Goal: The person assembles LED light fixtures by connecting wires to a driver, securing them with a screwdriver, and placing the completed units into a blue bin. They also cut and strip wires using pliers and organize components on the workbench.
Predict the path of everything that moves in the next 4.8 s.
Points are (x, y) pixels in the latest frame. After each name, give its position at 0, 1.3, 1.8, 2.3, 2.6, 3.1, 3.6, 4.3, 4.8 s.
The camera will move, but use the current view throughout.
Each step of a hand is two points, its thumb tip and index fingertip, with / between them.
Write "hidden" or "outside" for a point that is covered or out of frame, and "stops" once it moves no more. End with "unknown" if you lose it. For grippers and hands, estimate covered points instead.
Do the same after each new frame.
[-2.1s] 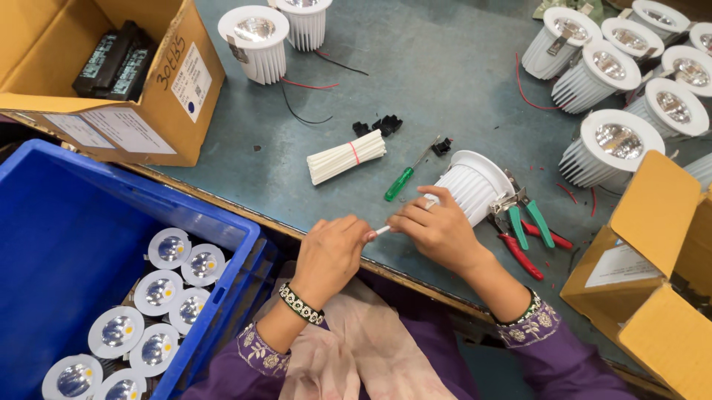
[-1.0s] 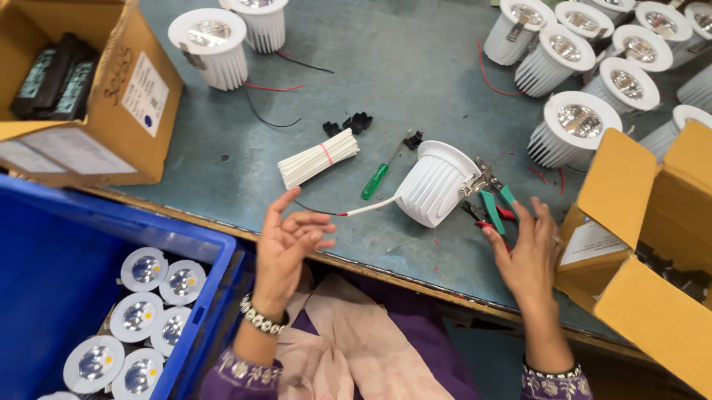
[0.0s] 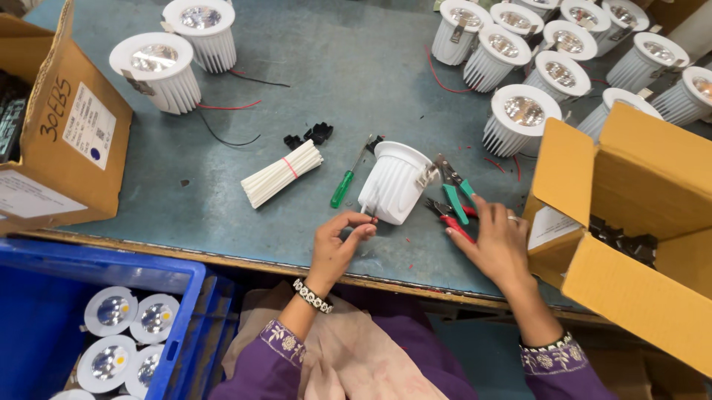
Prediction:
red-handled wire cutters: (454, 219) (413, 254) (415, 255) (471, 224) (473, 205) (481, 216) stops
green-handled wire stripper: (454, 186) (454, 186) (454, 186) (454, 186) (454, 186) (454, 186) (454, 186) (435, 199) (489, 188)
left hand: (370, 224)/(373, 220) (377, 239)/(380, 230) (377, 238)/(380, 230) (376, 236)/(377, 228) (377, 238)/(377, 230) (380, 244)/(382, 236) (377, 240)/(378, 234) (379, 239)/(380, 235) (372, 237)/(374, 232)
right hand: (454, 235)/(479, 199) (411, 268)/(415, 239) (411, 268)/(415, 244) (442, 238)/(465, 206) (453, 218)/(483, 188) (389, 242)/(392, 231) (400, 237)/(399, 240) (430, 213)/(439, 186) (493, 196)/(486, 189)

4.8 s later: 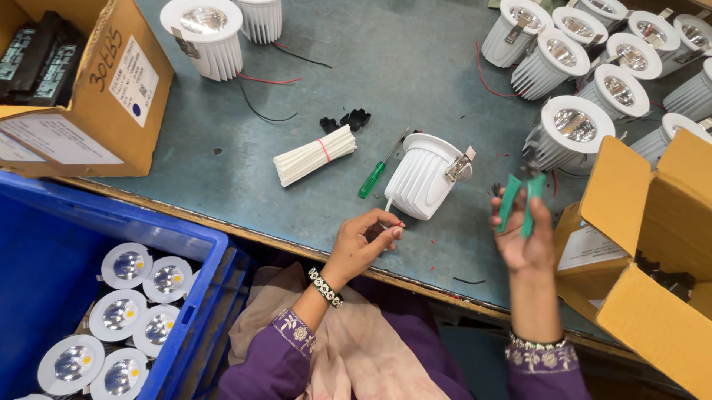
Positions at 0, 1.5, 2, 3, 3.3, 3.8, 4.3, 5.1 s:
green-handled wire stripper: (523, 196) (427, 244) (422, 245) (419, 241) (420, 241) (419, 242) (419, 246) (408, 255)
left hand: (397, 230)/(400, 225) (384, 238)/(387, 233) (383, 239)/(386, 233) (381, 237)/(384, 232) (381, 237)/(384, 232) (383, 238)/(386, 233) (383, 235)/(385, 231) (384, 228)/(386, 232)
right hand: (527, 204)/(520, 197) (434, 262)/(424, 232) (429, 268)/(423, 241) (424, 263)/(415, 226) (424, 264)/(416, 227) (421, 264)/(416, 224) (405, 260)/(431, 258) (409, 271)/(403, 285)

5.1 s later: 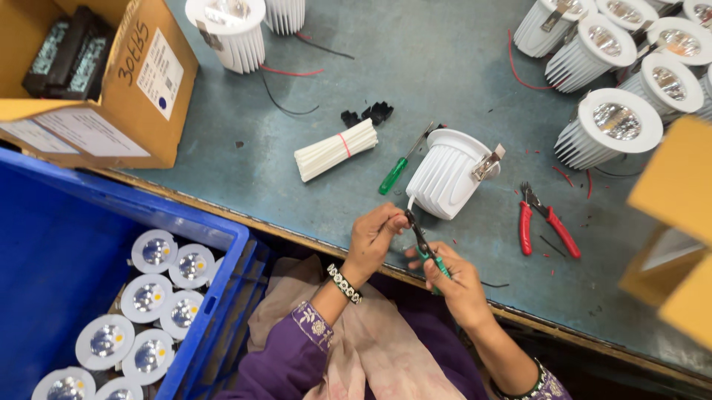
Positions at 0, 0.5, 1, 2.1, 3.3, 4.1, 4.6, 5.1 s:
green-handled wire stripper: (426, 247) (475, 242) (475, 230) (466, 239) (459, 253) (513, 216) (588, 228) (509, 213)
left hand: (403, 217)/(405, 222) (402, 219)/(407, 223) (405, 237)/(406, 232) (402, 237)/(404, 236) (413, 248)/(414, 247) (412, 242)/(418, 245) (407, 239)/(415, 247) (403, 241)/(408, 240)
right hand: (427, 262)/(419, 276) (494, 251)/(475, 277) (451, 249)/(443, 240) (473, 256)/(467, 236) (447, 268)/(467, 256) (534, 241)/(510, 271) (581, 243)/(555, 247) (424, 262)/(438, 241)

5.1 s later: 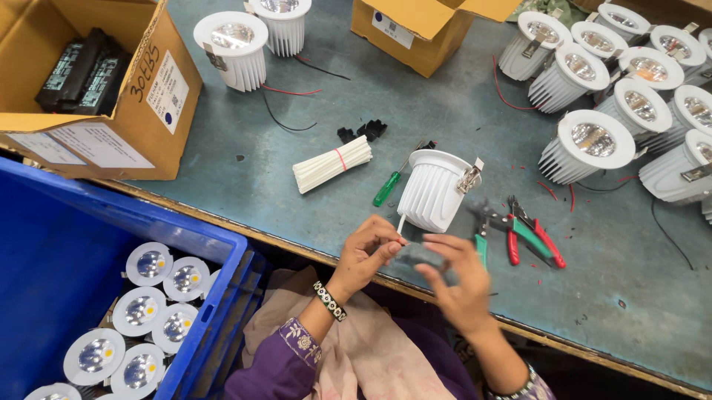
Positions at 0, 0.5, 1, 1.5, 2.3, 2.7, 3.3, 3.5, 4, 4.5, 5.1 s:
black rectangular LED driver: hidden hidden hidden hidden hidden hidden (39, 49) (39, 49) (79, 49) outside (336, 233)
left hand: (397, 247)/(401, 245) (374, 253)/(375, 249) (373, 254)/(372, 254) (369, 258)/(367, 251) (370, 258)/(365, 240) (380, 257)/(374, 254) (21, 22)/(4, 15) (66, 54)/(43, 49) (94, 60)/(56, 40) outside (317, 218)/(318, 201)
right hand: (418, 266)/(430, 245) (383, 251)/(385, 246) (388, 256)/(392, 254) (387, 255)/(390, 252) (392, 261)/(394, 258) (391, 264)/(393, 259) (373, 255)/(374, 248) (374, 254)/(375, 248) (374, 249)/(376, 245) (374, 263)/(376, 258) (399, 259)/(401, 255)

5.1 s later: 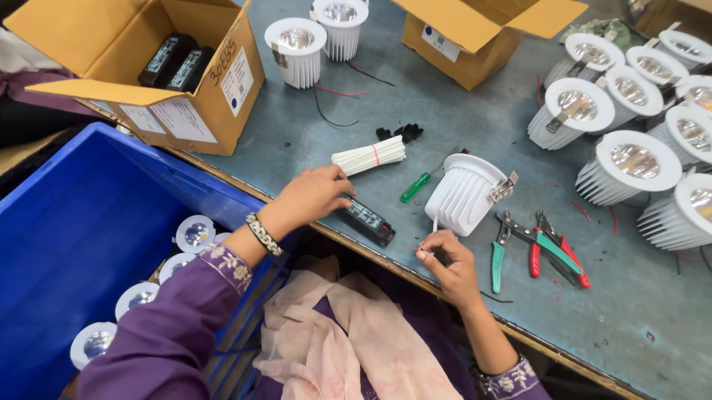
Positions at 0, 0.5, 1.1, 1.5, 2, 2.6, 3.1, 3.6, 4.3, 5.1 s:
green-handled screwdriver: (419, 183) (419, 183) (419, 183) (419, 183) (348, 151) (363, 185) (381, 157) (365, 177) (373, 179) (374, 184)
black rectangular LED driver: (362, 218) (371, 196) stops
left hand: (348, 209)/(350, 195) (400, 262)/(401, 236) (399, 253)/(394, 248) (403, 204)/(396, 183) (345, 142)/(336, 138) (369, 184)/(355, 156) (392, 166)/(377, 150) (379, 188)/(358, 180) (390, 189)/(367, 174) (391, 189)/(371, 175)

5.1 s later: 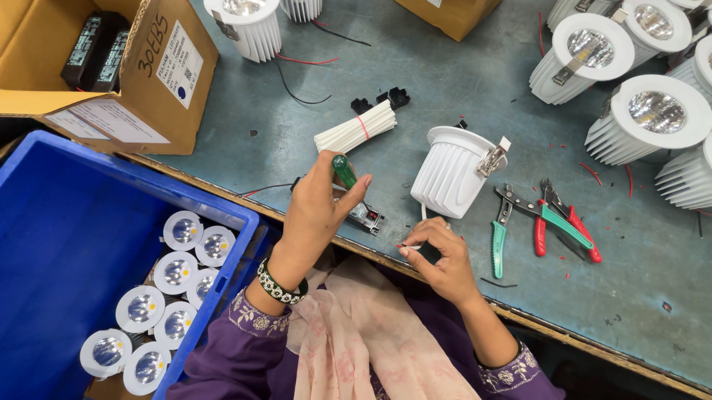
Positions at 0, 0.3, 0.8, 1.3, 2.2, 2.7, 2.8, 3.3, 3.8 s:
green-handled screwdriver: (348, 177) (347, 177) (353, 186) (356, 193) stops
left hand: (370, 178)/(345, 164) (369, 179)/(348, 166) (373, 189)/(356, 186) (377, 197)/(359, 192) stops
right hand: (403, 251)/(408, 246) (402, 250)/(408, 246) (386, 219)/(391, 217) (381, 214)/(386, 212) stops

